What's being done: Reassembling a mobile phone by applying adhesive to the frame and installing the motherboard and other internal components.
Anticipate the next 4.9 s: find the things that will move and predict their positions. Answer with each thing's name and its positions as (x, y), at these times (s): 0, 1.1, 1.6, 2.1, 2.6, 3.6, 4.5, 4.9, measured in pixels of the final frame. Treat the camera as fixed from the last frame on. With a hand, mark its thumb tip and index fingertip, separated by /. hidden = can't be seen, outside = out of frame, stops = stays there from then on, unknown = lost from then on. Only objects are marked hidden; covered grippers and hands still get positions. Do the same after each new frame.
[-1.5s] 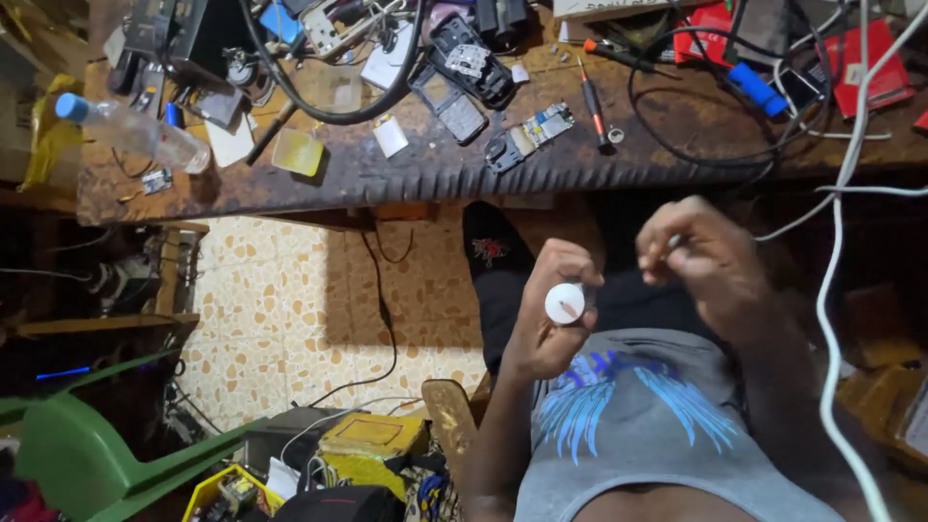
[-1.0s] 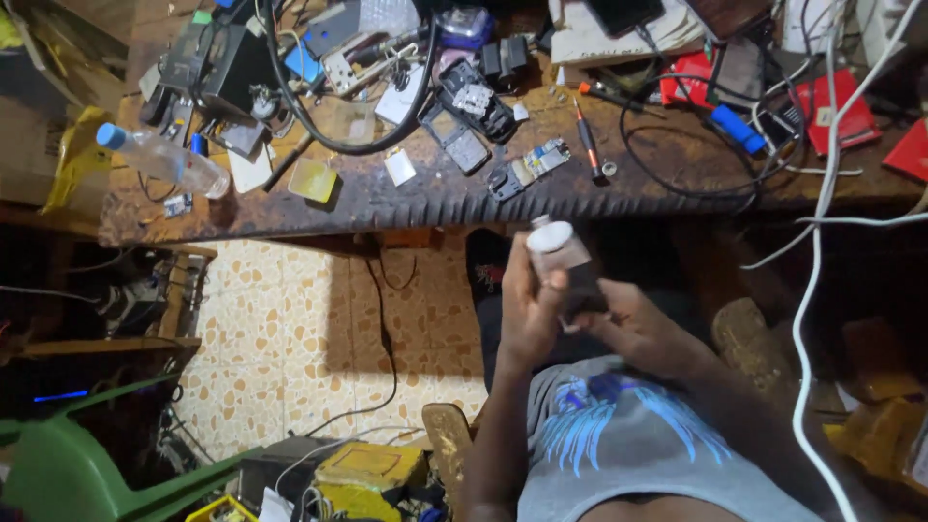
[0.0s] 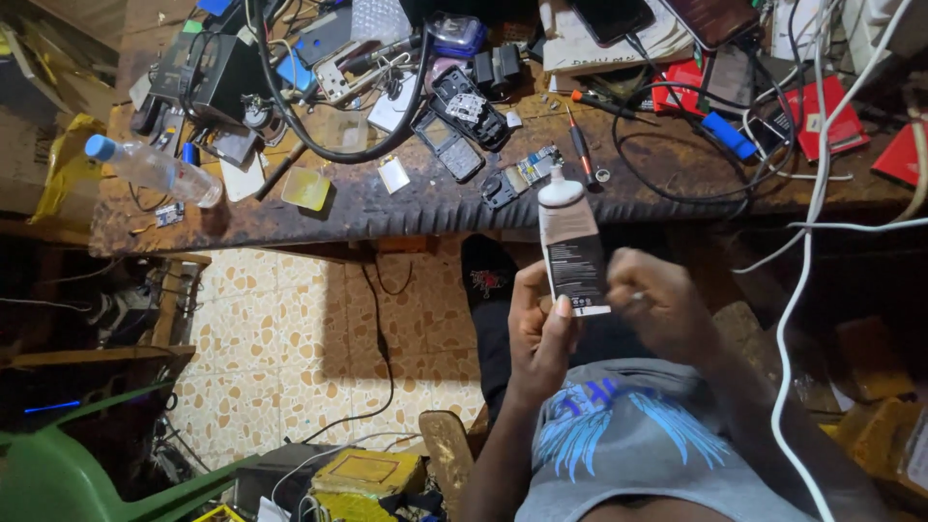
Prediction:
white and black glue tube: (571, 246) (565, 283) (596, 306) (592, 284) (588, 284) (595, 291) (601, 280) (591, 283)
small white tube cap: (637, 297) (664, 305) (638, 257) (611, 207) (605, 207) (611, 230) stops
left hand: (559, 302)/(564, 265) (548, 317)/(555, 295) (578, 337)/(581, 309) (577, 305)/(582, 289) (573, 304)/(578, 288) (578, 310)/(585, 298) (577, 300)/(588, 287) (571, 304)/(581, 285)
right hand: (619, 293)/(604, 298) (650, 308)/(640, 289) (655, 222)/(618, 204) (620, 193)/(599, 195) (612, 190)/(596, 194) (614, 207)/(599, 208) (611, 222)/(628, 233) (617, 235)/(621, 240)

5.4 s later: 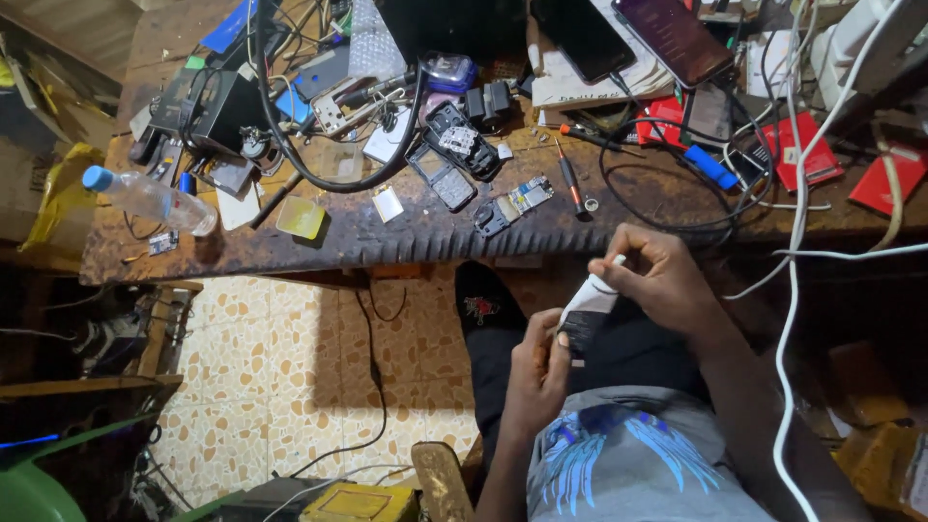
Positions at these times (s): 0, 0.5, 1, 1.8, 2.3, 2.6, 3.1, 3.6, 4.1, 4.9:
white and black glue tube: (586, 310) (609, 312) (555, 270) (560, 264) (570, 277) (576, 291) (562, 269) (561, 275) (565, 285) (557, 312)
small white tube cap: (618, 261) (632, 248) (533, 209) (535, 215) (549, 221) (564, 264) (544, 211) (529, 220) (533, 218) (515, 259)
left hand: (563, 334)/(572, 317) (581, 341)/(596, 320) (537, 308)/(540, 286) (560, 310)/(561, 275) (559, 324)/(565, 285) (564, 328)/(576, 303) (548, 308)/(546, 259) (580, 339)/(585, 327) (582, 357)/(582, 349) (580, 380)/(575, 382)
right hand: (593, 266)/(613, 274) (607, 245)/(615, 257) (599, 343)/(588, 320) (583, 310)/(581, 306) (591, 330)/(595, 275) (584, 321)/(575, 313) (584, 325)/(573, 302) (597, 330)/(588, 319) (612, 371)/(615, 347) (606, 384)/(615, 369)

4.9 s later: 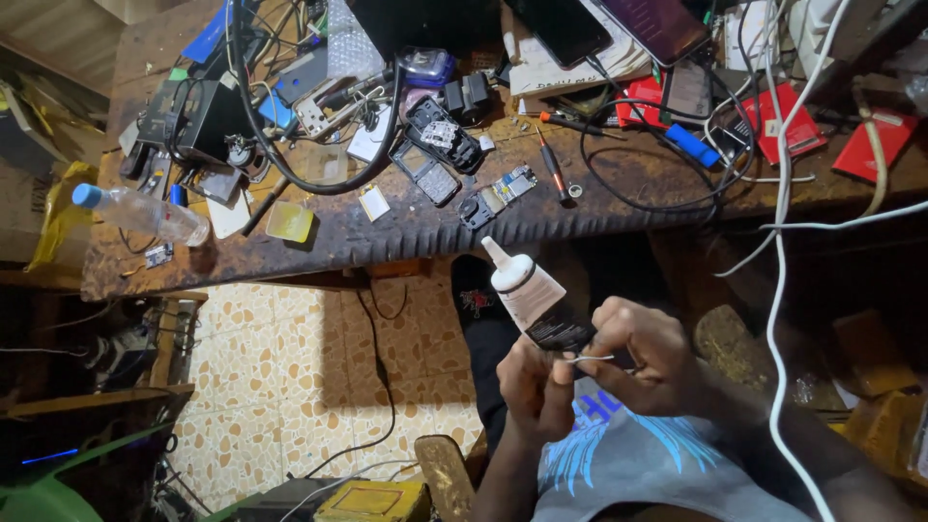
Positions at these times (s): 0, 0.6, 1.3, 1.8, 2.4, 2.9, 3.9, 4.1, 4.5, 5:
white and black glue tube: (539, 302) (565, 279) (555, 286) (558, 296) (569, 328) (556, 296) (573, 326) (559, 317) (568, 321) (581, 324)
small white tube cap: (494, 251) (546, 220) (537, 250) (538, 263) (561, 303) (534, 250) (555, 289) (539, 277) (558, 274) (565, 281)
left hand: (563, 368)/(561, 370) (565, 343)/(567, 338) (551, 328)/(565, 318) (564, 334)/(570, 331) (574, 353)/(570, 327) (559, 328)/(559, 295) (578, 345)/(571, 342) (563, 335)/(560, 327) (541, 324)/(579, 323) (580, 341)/(589, 326)
right hand: (590, 370)/(599, 355) (588, 333)/(580, 288) (601, 331)/(585, 320) (587, 327)/(597, 323) (594, 355)/(585, 373) (593, 351)/(575, 332) (588, 341)/(581, 298) (584, 360)/(585, 337) (592, 361)/(580, 347) (593, 366)/(600, 350)

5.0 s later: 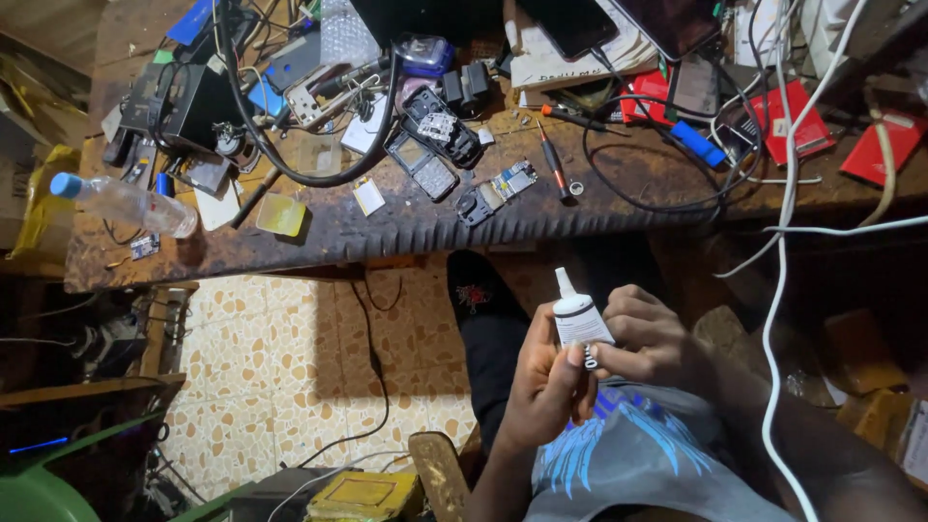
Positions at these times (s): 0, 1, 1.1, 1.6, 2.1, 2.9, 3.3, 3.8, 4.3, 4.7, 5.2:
white and black glue tube: (580, 326) (573, 329) (563, 327) (559, 313) (560, 312) (590, 316) (582, 311) (588, 316) (574, 340) (566, 318) (569, 322)
small white tube cap: (564, 281) (600, 303) (591, 306) (595, 292) (602, 287) (586, 274) (575, 271) (593, 281) (577, 314) (593, 295) (591, 299)
left hand: (578, 345)/(588, 328) (578, 342)/(576, 315) (570, 345)/(569, 309) (556, 358)/(549, 293) (560, 347)/(557, 292) (589, 344)/(599, 337) (580, 325)/(579, 338) (585, 337)/(574, 347) (594, 361)/(579, 355) (566, 342)/(586, 306) (555, 352)/(577, 317)
right hand: (591, 370)/(599, 353) (604, 304)/(626, 318) (593, 300)/(622, 321) (598, 265)/(624, 316) (610, 256)/(629, 310) (595, 257)/(591, 272) (580, 326)/(583, 326) (623, 288)/(617, 278) (567, 323)/(589, 326) (590, 299)/(584, 295) (601, 299)/(597, 300)

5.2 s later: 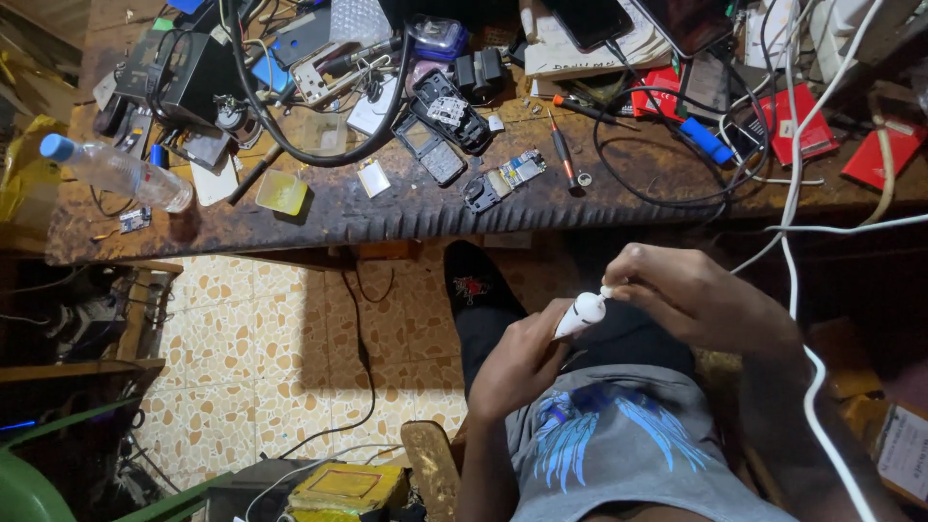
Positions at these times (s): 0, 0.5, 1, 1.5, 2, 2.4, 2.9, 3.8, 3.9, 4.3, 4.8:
white and black glue tube: (580, 315) (575, 319) (583, 323) (587, 325) (586, 322) (590, 321) (592, 326) (577, 304) (573, 300) (558, 276) (539, 277)
small white tube cap: (606, 291) (639, 280) (614, 295) (632, 294) (635, 297) (616, 284) (609, 289) (598, 272) (594, 265) (578, 258) (563, 251)
left hand: (565, 344)/(589, 310) (584, 335)/(605, 310) (599, 330)/(618, 317) (599, 332)/(623, 320) (610, 331)/(624, 324) (611, 336)/(618, 331) (607, 341)/(613, 331) (585, 321)/(600, 304) (577, 317)/(588, 300) (551, 301)/(564, 267) (532, 302)/(549, 274)
right hand: (617, 292)/(612, 293) (647, 278)/(647, 269) (627, 289)/(615, 286) (642, 290)/(622, 284) (655, 294)/(632, 287) (622, 282)/(606, 275) (607, 281)/(595, 281) (591, 276)/(581, 265) (586, 271)/(578, 268) (561, 248)/(566, 241) (551, 263)/(554, 256)

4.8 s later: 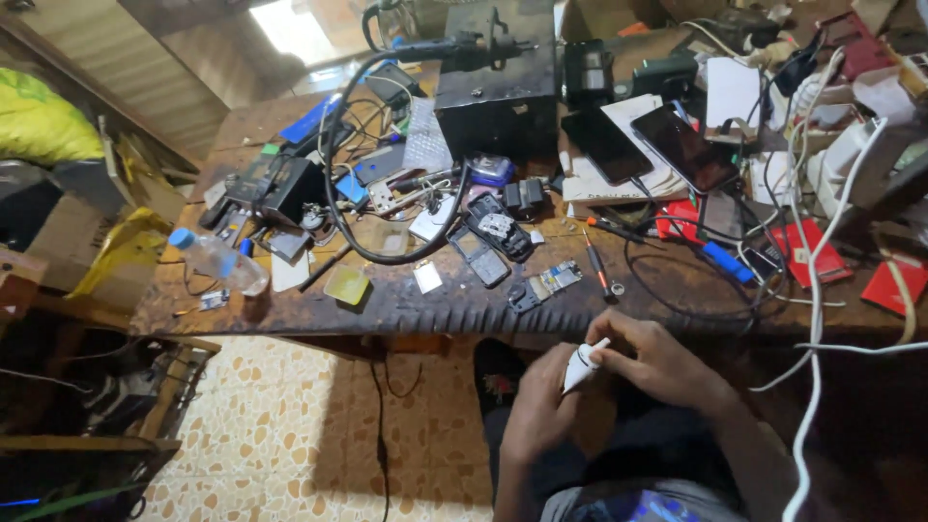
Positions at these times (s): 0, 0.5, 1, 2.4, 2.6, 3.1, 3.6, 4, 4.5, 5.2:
white and black glue tube: (580, 367) (569, 382) (586, 391) (406, 194) stops
small white tube cap: (602, 344) (602, 354) (602, 363) hidden hidden hidden hidden hidden hidden hidden
clear plastic bottle with blue cap: (222, 261) (222, 261) (222, 261) (222, 261) (222, 261) (215, 264) (277, 297) (605, 328) (652, 224) (601, 226)
left hand: (573, 390)/(589, 364) (560, 405)/(568, 390) (593, 412)/(593, 397) (395, 181)/(388, 191) (316, 197)/(317, 209) (235, 255)/(174, 259) (324, 297)/(224, 289) (637, 343)/(572, 309) (551, 301)/(518, 263) (540, 300)/(512, 270)
right hand: (591, 354)/(593, 348) (575, 358)/(585, 366) (594, 367)/(591, 375) (557, 307)/(554, 270) (560, 305)/(561, 268) (602, 290)/(595, 285) (612, 307)/(612, 296) (654, 330)/(602, 318) (675, 207)/(666, 204) (599, 205)/(613, 189)

